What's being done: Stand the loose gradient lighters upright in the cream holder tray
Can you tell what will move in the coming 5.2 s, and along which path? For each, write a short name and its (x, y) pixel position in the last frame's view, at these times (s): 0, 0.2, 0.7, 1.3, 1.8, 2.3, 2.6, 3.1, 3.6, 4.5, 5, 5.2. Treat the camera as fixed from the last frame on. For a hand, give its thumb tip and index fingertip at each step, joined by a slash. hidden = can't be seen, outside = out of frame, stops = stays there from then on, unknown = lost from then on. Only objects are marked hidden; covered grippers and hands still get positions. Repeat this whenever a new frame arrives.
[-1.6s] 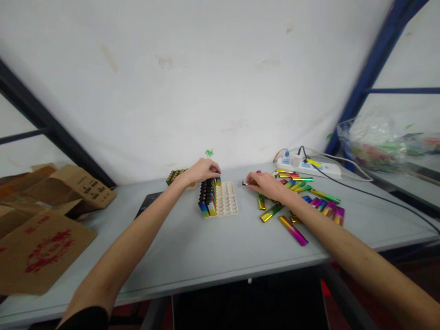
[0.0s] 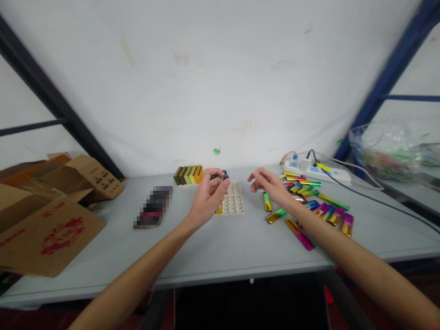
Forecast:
silver-gold gradient lighter: (219, 182) (217, 181) (213, 189) (208, 186) (216, 173) (227, 174) (227, 179) stops
green-gold gradient lighter: (267, 202) (267, 202) (267, 202) (267, 202) (267, 202) (267, 202) (267, 202) (267, 202) (267, 202) (254, 196) (241, 197) (238, 198)
left hand: (231, 181)/(224, 177) (228, 181)/(225, 181) (226, 187)/(211, 200) (220, 181)/(209, 194) (221, 167)/(216, 170) (230, 171)/(227, 171) (227, 177)/(227, 177) (227, 178)/(228, 177) (228, 171)/(229, 169) (222, 177)/(222, 183) (243, 188)/(240, 190) (248, 193)/(244, 202)
right hand: (253, 172)/(251, 181) (252, 174)/(250, 183) (250, 180)/(248, 187) (249, 182)/(248, 189) (248, 182)/(248, 189) (248, 182)/(249, 190) (248, 185)/(249, 192) (248, 187)/(249, 192) (261, 186)/(256, 177) (246, 196)/(250, 196) (249, 194)/(243, 186) (246, 198)/(239, 186)

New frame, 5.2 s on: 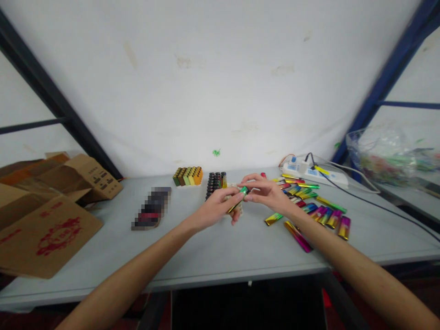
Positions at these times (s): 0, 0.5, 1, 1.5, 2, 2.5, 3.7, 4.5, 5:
green-gold gradient lighter: (237, 200) (220, 190) (215, 187) (210, 178) (225, 179) (225, 184) stops
red-gold gradient lighter: (264, 176) (264, 176) (264, 176) (264, 176) (264, 176) (264, 176) (261, 178) (235, 186) (215, 183)
left hand: (248, 195)/(244, 204) (234, 184)/(222, 199) (227, 182)/(217, 196) (223, 171)/(214, 171) (230, 176)/(229, 174) (227, 181)/(228, 180) (220, 178)/(225, 176) (237, 185)/(236, 186) (225, 178)/(224, 189)
right hand: (246, 199)/(238, 187) (251, 180)/(247, 181) (248, 187)/(245, 190) (246, 190)/(242, 192) (246, 191)/(242, 192) (246, 192)/(244, 194) (256, 184)/(256, 181) (239, 194)/(247, 190) (247, 187)/(245, 187)

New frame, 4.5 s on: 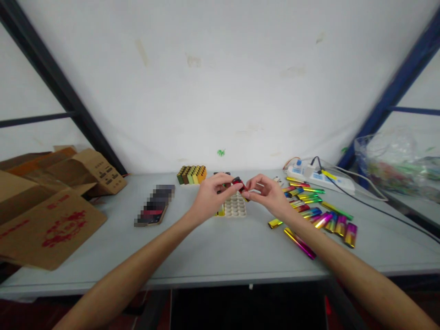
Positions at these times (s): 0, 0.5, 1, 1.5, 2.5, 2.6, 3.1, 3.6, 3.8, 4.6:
red-gold gradient lighter: (241, 187) (221, 183) (216, 186) (215, 180) (233, 183) (229, 185) stops
silver-gold gradient lighter: (278, 182) (278, 182) (278, 182) (278, 182) (278, 182) (278, 182) (278, 182) (275, 184) (274, 185) (270, 187)
left hand: (242, 186)/(241, 187) (231, 178)/(229, 190) (226, 183)/(216, 195) (229, 175)/(220, 177) (231, 183)/(232, 179) (231, 187)/(230, 183) (230, 186)/(230, 186) (231, 184)/(230, 184) (229, 181)/(230, 179) (223, 177)/(223, 182)
right hand: (244, 195)/(252, 191) (252, 188)/(250, 188) (250, 191)/(246, 189) (251, 192)/(246, 189) (250, 195)/(245, 192) (250, 195)/(245, 192) (250, 194)/(248, 195) (260, 187)/(259, 189) (270, 181)/(268, 183) (271, 190)/(267, 181)

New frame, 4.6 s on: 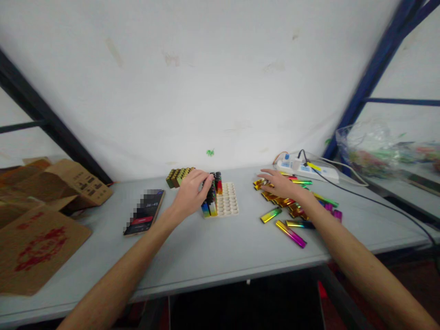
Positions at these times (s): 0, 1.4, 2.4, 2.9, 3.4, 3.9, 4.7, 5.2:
silver-gold gradient lighter: (261, 183) (243, 194) (218, 185) (208, 186) (209, 184) (210, 178) (220, 190) (220, 190)
left hand: (212, 178)/(213, 183) (234, 195)/(234, 187) (229, 184)/(229, 179) (213, 175)/(207, 196) (211, 167)/(221, 182) (222, 179)/(219, 177) (220, 187)/(222, 188) (221, 184)/(223, 188)
right hand: (262, 186)/(258, 178) (246, 193)/(245, 195) (248, 183)/(243, 187) (248, 183)/(247, 193) (248, 184)/(250, 195) (247, 185)/(250, 196) (246, 187)/(249, 195) (257, 181)/(257, 185)

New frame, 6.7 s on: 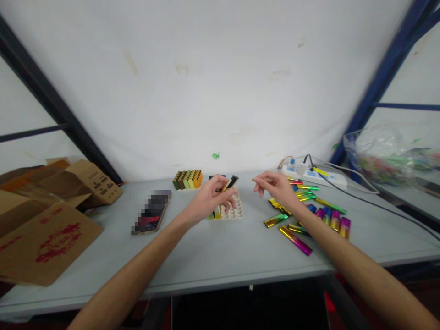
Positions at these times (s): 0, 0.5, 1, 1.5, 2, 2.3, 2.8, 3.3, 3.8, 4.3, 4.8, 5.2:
silver-gold gradient lighter: (228, 185) (211, 184) (207, 185) (214, 183) (218, 187) (224, 195) (225, 197) (225, 198) (225, 198) hidden hidden hidden
red-gold gradient lighter: hidden hidden hidden hidden hidden hidden hidden hidden (276, 190) (249, 190) (241, 195) (223, 189)
left hand: (238, 192)/(230, 188) (213, 168)/(214, 191) (212, 174)/(208, 192) (217, 170)/(221, 175) (226, 187)/(226, 183) (227, 194)/(228, 193) (226, 192)/(227, 191) (227, 190)/(227, 194) (226, 187)/(230, 183) (238, 193)/(236, 187) (244, 203)/(246, 196) (237, 187)/(232, 194)
right hand: (255, 180)/(255, 185) (249, 188)/(254, 196) (249, 190)/(253, 196) (249, 192)/(253, 197) (248, 192)/(252, 198) (249, 191)/(253, 197) (261, 180)/(264, 186) (274, 184)/(266, 179) (278, 192)/(276, 191) (254, 191)/(252, 183) (255, 184)/(250, 176) (251, 188)/(248, 189)

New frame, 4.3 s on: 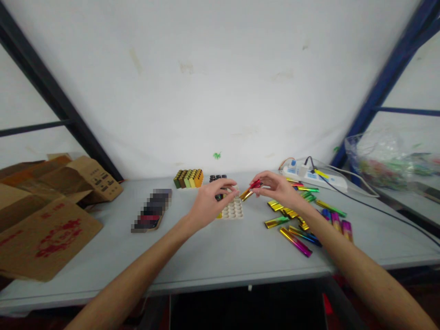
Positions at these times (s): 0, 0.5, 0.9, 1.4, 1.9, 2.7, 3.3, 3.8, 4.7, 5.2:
red-gold gradient lighter: (250, 191) (242, 196) (225, 188) (219, 193) (217, 190) (219, 187) (224, 199) (225, 202) hidden hidden
blue-gold gradient lighter: hidden hidden hidden hidden hidden hidden hidden hidden (271, 194) (254, 201)
left hand: (239, 193)/(237, 187) (245, 203)/(247, 196) (238, 187)/(233, 194) (233, 189)/(221, 203) (233, 185)/(222, 196) (230, 187)/(231, 185) (229, 200)/(230, 198) (229, 193)/(227, 196) (229, 191)/(233, 191) (244, 203)/(242, 197)
right hand: (255, 192)/(253, 184) (256, 184)/(251, 176) (252, 188)/(249, 190) (253, 187)/(253, 192) (254, 188)/(252, 192) (254, 189)/(252, 191) (253, 192)/(251, 195) (267, 188)/(264, 188) (270, 197)/(268, 197) (249, 208)/(247, 199)

